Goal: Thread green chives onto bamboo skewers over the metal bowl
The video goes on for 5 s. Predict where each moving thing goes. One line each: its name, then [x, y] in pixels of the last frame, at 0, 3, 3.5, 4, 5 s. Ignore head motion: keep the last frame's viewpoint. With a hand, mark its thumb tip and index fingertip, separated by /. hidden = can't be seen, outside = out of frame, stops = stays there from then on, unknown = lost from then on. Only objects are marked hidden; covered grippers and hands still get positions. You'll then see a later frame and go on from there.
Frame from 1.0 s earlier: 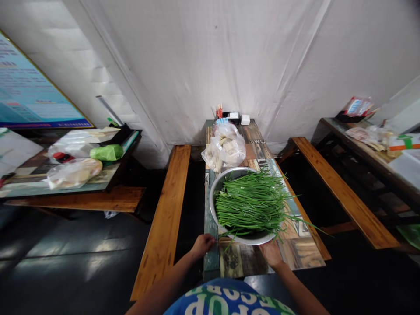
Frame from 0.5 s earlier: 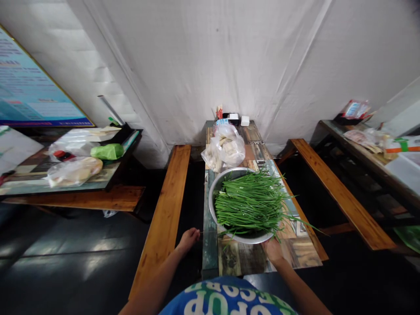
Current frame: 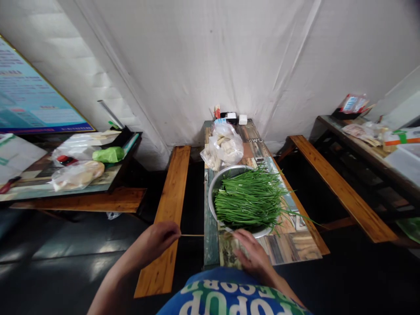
bamboo skewer: [199, 235] [250, 219] [245, 218] stops
right hand: [237, 253]/[233, 238] [263, 228]/[254, 222] [256, 226]/[250, 221] stops

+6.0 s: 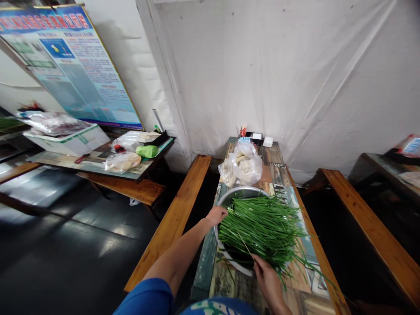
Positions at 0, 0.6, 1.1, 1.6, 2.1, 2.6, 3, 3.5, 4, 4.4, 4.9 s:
metal bowl of green chives: [249, 229] [249, 227] [246, 223] [241, 226] [238, 219] [237, 216] [242, 215] stops
bamboo skewer: [245, 245] [254, 253] [266, 260] [269, 261] [272, 262] [284, 269] [265, 268] [231, 230] [228, 281] [225, 259] [231, 250]
right hand: [258, 265]/[252, 256] [250, 272]/[254, 269] [259, 258]/[257, 260] [292, 237]/[296, 236] [261, 262]/[269, 268] [266, 262]/[275, 265] [248, 267]/[258, 269] [222, 242]/[225, 238] [215, 265]/[226, 273] [213, 259]/[222, 260] [215, 257]/[223, 255]

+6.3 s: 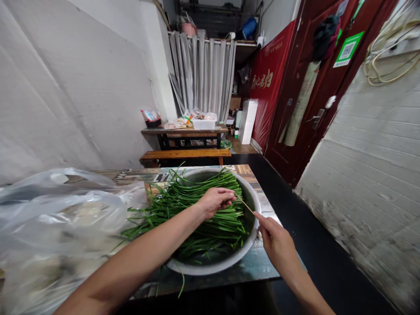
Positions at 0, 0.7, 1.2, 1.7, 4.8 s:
bamboo skewer: [246, 206] [246, 207] [246, 206] [247, 207] [236, 199]
right hand: [263, 225]/[253, 213] [262, 226]/[252, 215] [263, 226]/[252, 215] [263, 226]/[252, 215] [258, 242]/[247, 236]

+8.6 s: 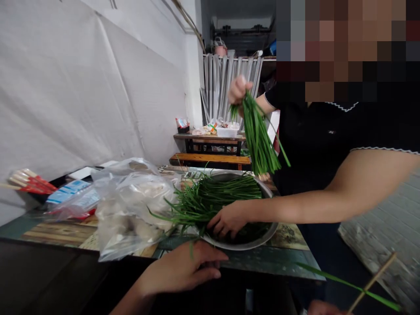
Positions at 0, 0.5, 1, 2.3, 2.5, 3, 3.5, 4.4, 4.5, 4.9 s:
bamboo skewer: hidden hidden hidden [295, 217] [285, 220] [276, 204] [272, 202] stops
green chive stalk: hidden hidden hidden [261, 230] [257, 221] [254, 219] stops
green chive stalk: hidden hidden hidden hidden hidden [233, 191] [241, 202] stops
left hand: [219, 274]/[231, 263] [225, 229]/[226, 223] [220, 239]/[219, 240] [236, 227]/[248, 219] [242, 188]/[242, 187] [249, 186]/[250, 186] [266, 194]/[265, 196] stops

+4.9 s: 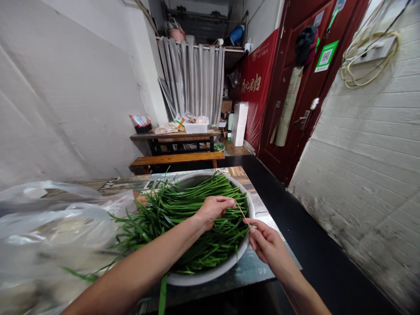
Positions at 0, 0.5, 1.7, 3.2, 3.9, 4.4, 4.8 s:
bamboo skewer: [243, 214] [246, 209] [257, 220] [251, 208] [253, 215] [255, 209] [256, 213]
green chive stalk: [224, 242] [224, 244] [230, 240] [230, 236] stops
green chive stalk: [211, 219] [222, 235] [230, 238] [230, 234] stops
left hand: [237, 201]/[237, 203] [251, 222]/[251, 226] [234, 203]/[234, 203] [244, 198]/[244, 197] [246, 202]/[248, 203] [237, 199]/[238, 200] [237, 205]/[238, 206]
right hand: [249, 226]/[242, 222] [253, 223]/[247, 215] [260, 224]/[258, 230] [257, 220]/[253, 222] stops

